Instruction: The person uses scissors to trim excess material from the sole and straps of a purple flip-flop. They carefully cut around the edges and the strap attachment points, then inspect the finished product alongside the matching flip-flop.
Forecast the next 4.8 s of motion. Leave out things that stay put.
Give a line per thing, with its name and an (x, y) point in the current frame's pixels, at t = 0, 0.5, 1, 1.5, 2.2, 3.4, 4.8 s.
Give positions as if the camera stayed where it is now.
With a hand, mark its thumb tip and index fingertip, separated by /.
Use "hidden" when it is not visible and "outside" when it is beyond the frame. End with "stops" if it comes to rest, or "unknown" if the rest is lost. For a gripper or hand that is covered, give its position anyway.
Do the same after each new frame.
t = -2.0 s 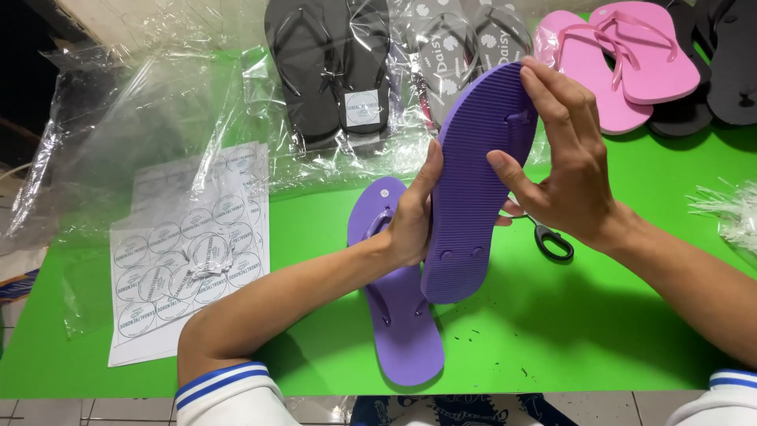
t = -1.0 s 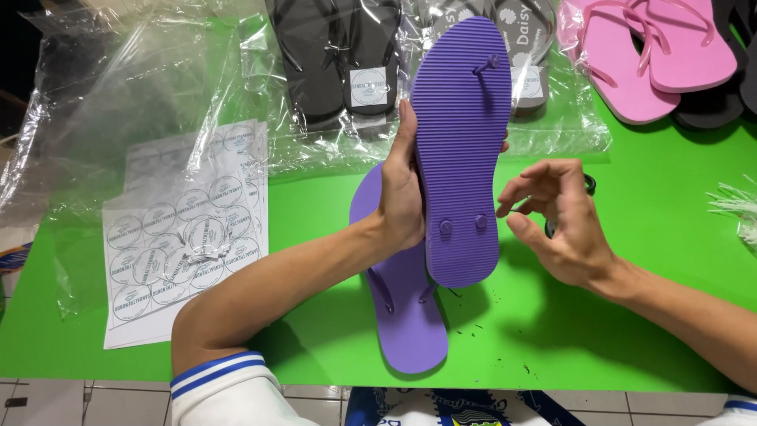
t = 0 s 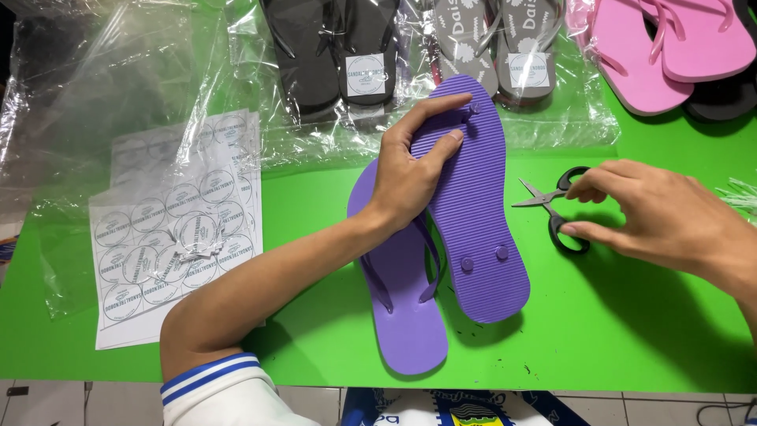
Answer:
purple flip-flop: (472, 199) (466, 209) (468, 218) (468, 220) (480, 237) stops
black-handled scissors: (552, 204) (555, 196) (561, 202) (591, 162) (562, 184) (563, 181) (556, 191)
left hand: (458, 133)/(466, 99) (470, 136)/(474, 123) (480, 141)/(479, 135) (484, 150)/(486, 139) (500, 179)/(502, 163) stops
right hand: (569, 236)/(575, 197) (576, 233)/(566, 183) (581, 225)/(561, 183) (595, 197)/(580, 141) (553, 208)/(566, 180) (567, 197)/(570, 180) (560, 226)/(568, 190)

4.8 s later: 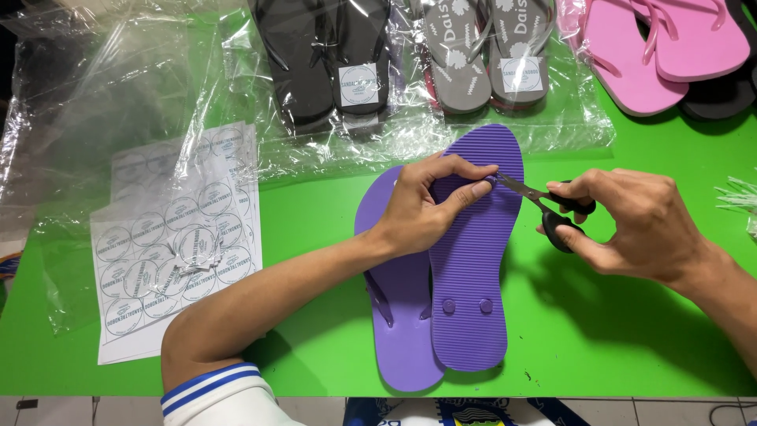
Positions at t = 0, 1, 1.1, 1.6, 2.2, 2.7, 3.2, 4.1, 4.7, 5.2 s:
right hand: (556, 230)/(562, 195) (549, 229)/(559, 195) (549, 229)/(561, 197) (553, 233)/(563, 202) (554, 237)/(558, 204) (547, 235)/(554, 210) (542, 233)/(554, 205) (548, 222)/(559, 208) (552, 221)/(562, 189) (552, 227)/(563, 196)

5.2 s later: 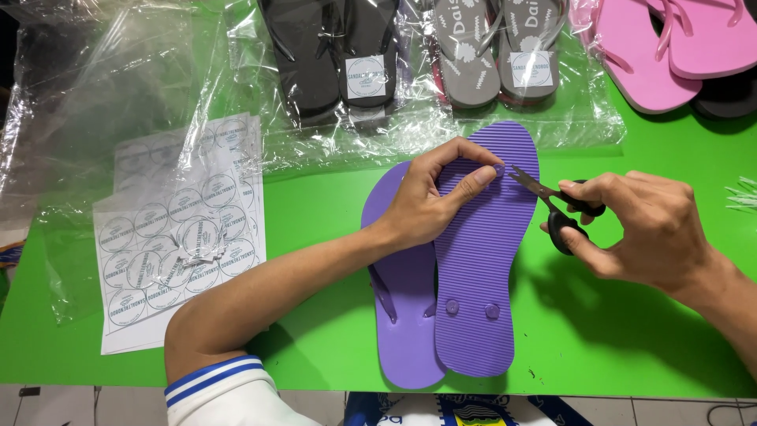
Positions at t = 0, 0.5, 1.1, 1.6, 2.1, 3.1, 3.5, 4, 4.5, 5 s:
purple flip-flop: (479, 246) (476, 246) (474, 251) (478, 252) (504, 259) (513, 244) (507, 243) (504, 255) stops
black-handled scissors: (550, 198) (546, 199) (545, 201) (562, 187) (579, 167) (607, 149) (573, 212) (561, 224) (566, 221) (567, 217)
left hand: (491, 172)/(496, 165) (486, 164)/(493, 151) (499, 178)/(492, 164) (496, 175)/(501, 166) (523, 188)/(513, 172) (519, 190)/(518, 182) (510, 186)/(509, 176) (512, 195)/(514, 185) (515, 196)/(517, 184) (512, 197)/(514, 190)
right hand: (560, 224)/(572, 194) (557, 226)/(571, 198) (555, 231)/(571, 202) (541, 232)/(562, 173) (551, 202)/(554, 171) (562, 174)/(584, 142) (562, 253)/(611, 208) (550, 259)/(604, 225) (569, 251)/(602, 222) (573, 242)/(593, 211)

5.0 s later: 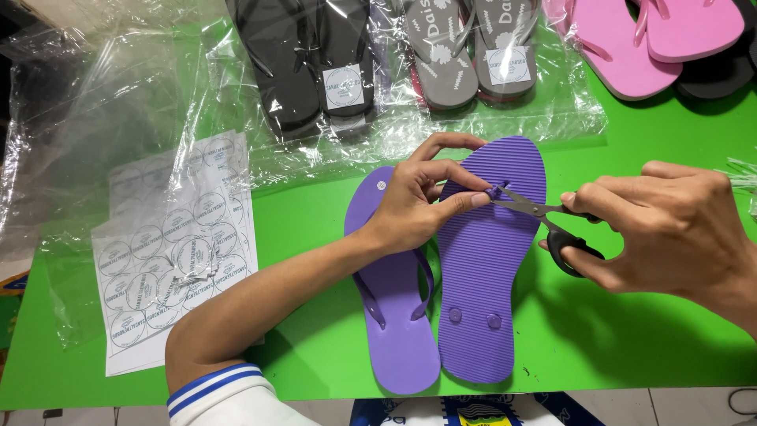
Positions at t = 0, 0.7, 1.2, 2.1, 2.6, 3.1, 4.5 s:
purple flip-flop: (483, 257) (482, 259) (478, 257) (480, 211) (488, 222) stops
black-handled scissors: (545, 213) (544, 210) (540, 207) (582, 209) (553, 214) (564, 203) (568, 208)
left hand: (486, 197)/(487, 191) (485, 197)/(484, 196) (483, 196)/(481, 193) (473, 166)/(469, 152) (477, 186)/(482, 194) (475, 184)/(484, 196) (464, 184)/(482, 205)
right hand: (553, 238)/(570, 206) (556, 234)/(566, 200) (557, 236)/(563, 192) (573, 243)/(583, 206) (552, 247)/(585, 207) (563, 252)/(599, 193) (582, 245)/(604, 192)

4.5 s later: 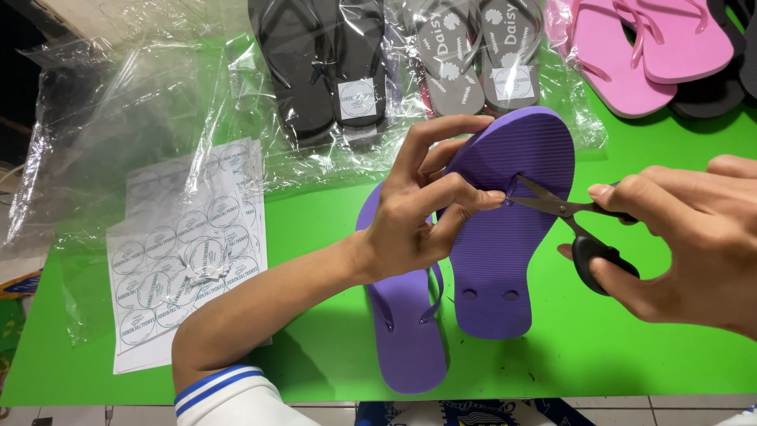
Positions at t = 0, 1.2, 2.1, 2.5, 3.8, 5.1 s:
right hand: (585, 249)/(605, 198) (582, 238)/(605, 193) (577, 242)/(609, 194) (591, 233)/(602, 195) (596, 234)/(603, 194) (571, 257)/(602, 208)

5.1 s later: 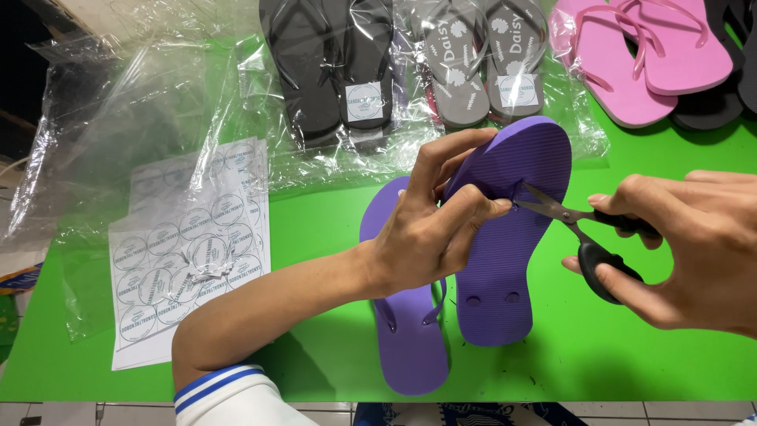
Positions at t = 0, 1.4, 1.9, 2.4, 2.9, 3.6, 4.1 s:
purple flip-flop: (502, 233) (506, 241) (507, 243) (509, 239) (506, 240) (487, 244) (523, 254)
black-handled scissors: (575, 220) (579, 222) (580, 228) (582, 197) (581, 178) (541, 189) (548, 194)
left hand: (485, 196)/(493, 208) (493, 204)/(494, 216) (490, 206)/(496, 218) (480, 193)/(501, 206) (498, 191)/(510, 195) (487, 177)/(494, 165) (488, 175)/(489, 172)
right hand: (575, 261)/(606, 213) (596, 247)/(607, 205) (595, 260)/(613, 216) (608, 231)/(600, 174) (619, 174)/(584, 152) (529, 229)/(545, 182) (546, 231)/(530, 184)

